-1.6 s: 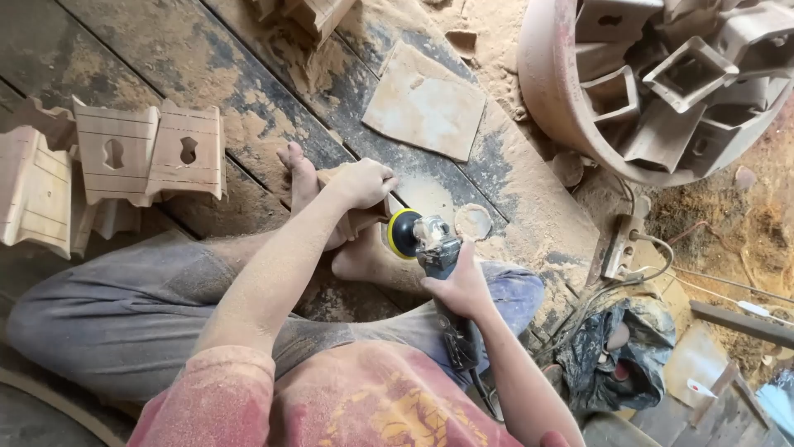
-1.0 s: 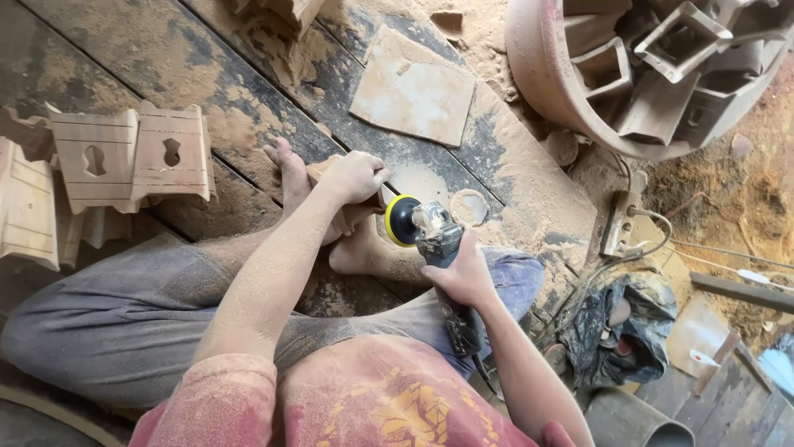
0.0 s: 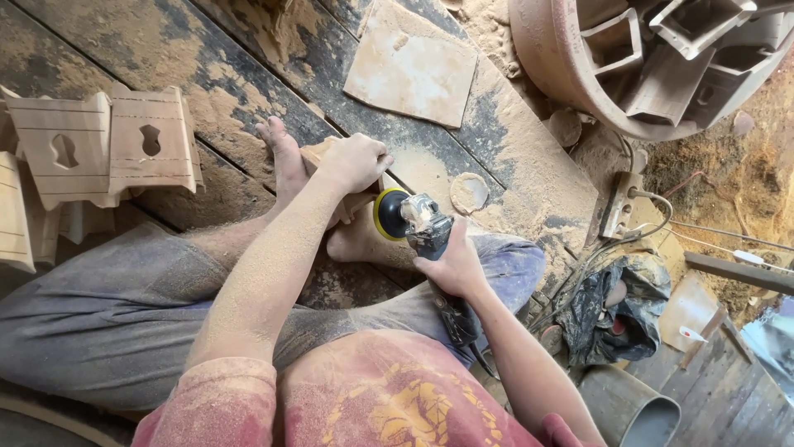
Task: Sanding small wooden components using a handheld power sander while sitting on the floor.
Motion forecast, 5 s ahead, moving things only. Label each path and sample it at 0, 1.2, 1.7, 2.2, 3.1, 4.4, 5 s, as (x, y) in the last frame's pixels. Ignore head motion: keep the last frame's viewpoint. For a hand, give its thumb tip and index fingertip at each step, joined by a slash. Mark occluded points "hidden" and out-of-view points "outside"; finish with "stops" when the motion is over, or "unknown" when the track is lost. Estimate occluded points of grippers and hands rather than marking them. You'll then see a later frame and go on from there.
power sander with yellow disc: (431, 237) (441, 236) (428, 239) (428, 241) (433, 235) (445, 255) (417, 255)
right hand: (417, 258)/(449, 230) (423, 259)/(459, 229) (411, 262)/(443, 229) (412, 265)/(443, 234) (417, 261)/(448, 230) (429, 282)/(460, 253) (402, 281)/(431, 237)

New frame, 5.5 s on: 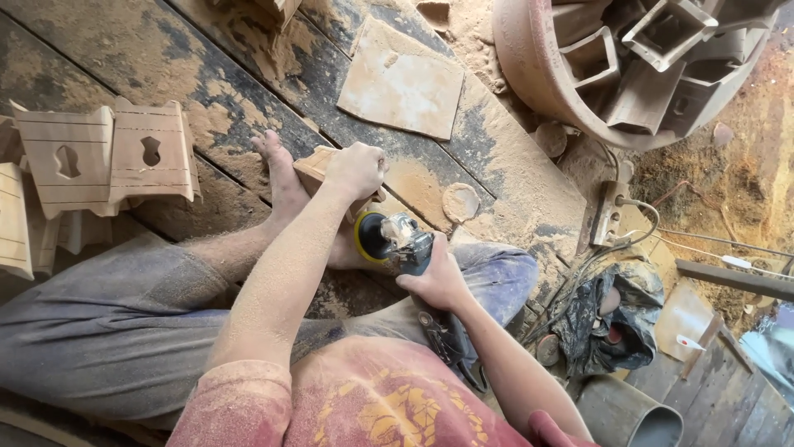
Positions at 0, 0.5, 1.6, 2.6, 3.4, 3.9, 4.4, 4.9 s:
power sander with yellow disc: (413, 255) (408, 259) (403, 261) (408, 253) (456, 259) (447, 257) (437, 252) (441, 248)
hollow square wooden component: (337, 180) (337, 178) (335, 179) (335, 175) (349, 142) (336, 181) (339, 183) (337, 190)
left hand: (382, 161)/(382, 170) (382, 162)/(383, 170) (381, 169)/(380, 172) (384, 166)/(380, 168) (324, 141)/(320, 105) (321, 201)/(312, 163) (364, 160)/(369, 157) (378, 179)/(376, 186)
right hand: (400, 279)/(428, 240) (393, 284)/(421, 243) (395, 283)/(421, 245) (394, 279)/(423, 240) (437, 282)/(472, 259) (431, 279)/(462, 255) (420, 277)/(451, 252) (423, 270)/(455, 246)

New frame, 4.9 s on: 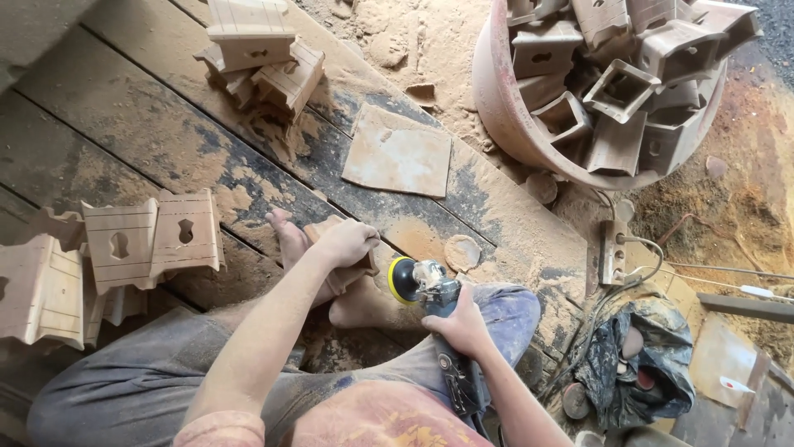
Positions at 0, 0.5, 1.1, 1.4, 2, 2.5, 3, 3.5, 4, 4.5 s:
power sander with yellow disc: (440, 298) (435, 298) (435, 295) (429, 294) (419, 292) (431, 289) (418, 290) stops
right hand: (424, 320)/(454, 296) (422, 322)/(451, 287) (420, 319)/(452, 291) (416, 320)/(446, 292) (407, 315)/(435, 287) (418, 313)/(447, 284) (406, 314)/(433, 282) stops

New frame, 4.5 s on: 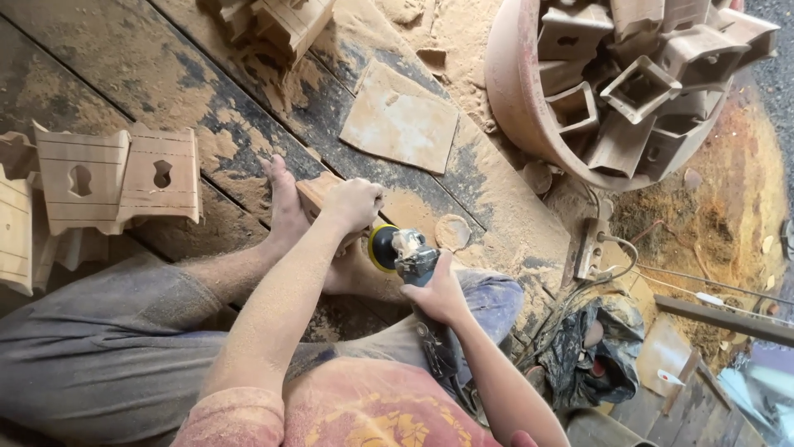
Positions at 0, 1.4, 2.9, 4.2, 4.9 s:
power sander with yellow disc: (418, 266) (438, 279) (407, 276) (393, 279) (396, 275)
left hand: (380, 199)/(378, 204) (384, 195)/(381, 202) (383, 183)/(379, 188) stops
right hand: (403, 288)/(434, 263) (422, 300)/(452, 274) (391, 298)/(423, 271) (380, 303)/(409, 269) (383, 301)/(410, 268)

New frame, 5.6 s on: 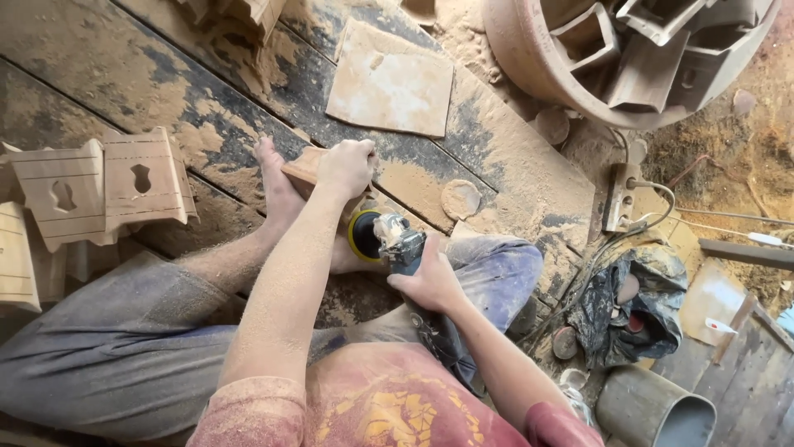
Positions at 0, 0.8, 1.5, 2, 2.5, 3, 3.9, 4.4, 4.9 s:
power sander with yellow disc: (404, 252) (406, 251) (459, 258) (453, 261) (434, 254) (427, 246) (411, 244) stops
hollow square wooden component: (323, 178) (324, 177) (337, 168) (319, 185) (323, 199) stops
left hand: (374, 155)/(371, 160) (375, 154)/(373, 159) (334, 150)/(337, 138) (293, 179)/(291, 169) (328, 175)/(321, 159) (359, 173)/(359, 175) (359, 175)/(360, 176) (360, 175)/(361, 178) (366, 175)/(366, 179)
right hand: (390, 281)/(421, 249) (393, 279)/(422, 246) (441, 281)/(477, 253) (437, 284)/(470, 257) (418, 278)/(449, 247) (409, 272)/(442, 245) (395, 270)/(426, 238) stops

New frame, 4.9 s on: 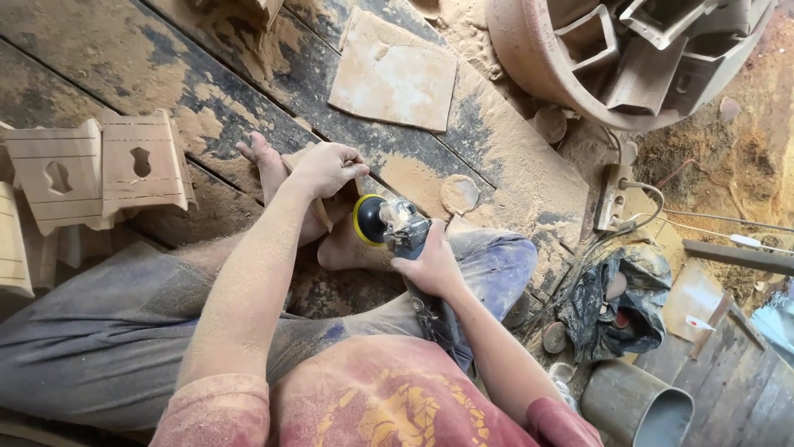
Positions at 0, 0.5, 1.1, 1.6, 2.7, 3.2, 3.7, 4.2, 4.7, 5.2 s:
power sander with yellow disc: (409, 240) (407, 232) (411, 230) (441, 242) (408, 251) (397, 250) (408, 249) (400, 247) (394, 249) (400, 245)
hollow square wooden component: (328, 186) (326, 185) (327, 185) (343, 182) (332, 179) stops
left hand: (368, 168)/(368, 172) (368, 166)/(366, 169) (368, 162)/(370, 166) (367, 151)/(366, 158) stops
right hand: (395, 262)/(426, 234) (394, 258)/(426, 231) (395, 256)/(427, 227) (425, 265)/(458, 241) (394, 279)/(422, 242) (384, 276)/(412, 237) (394, 276)/(422, 240) (385, 274)/(413, 239) stops

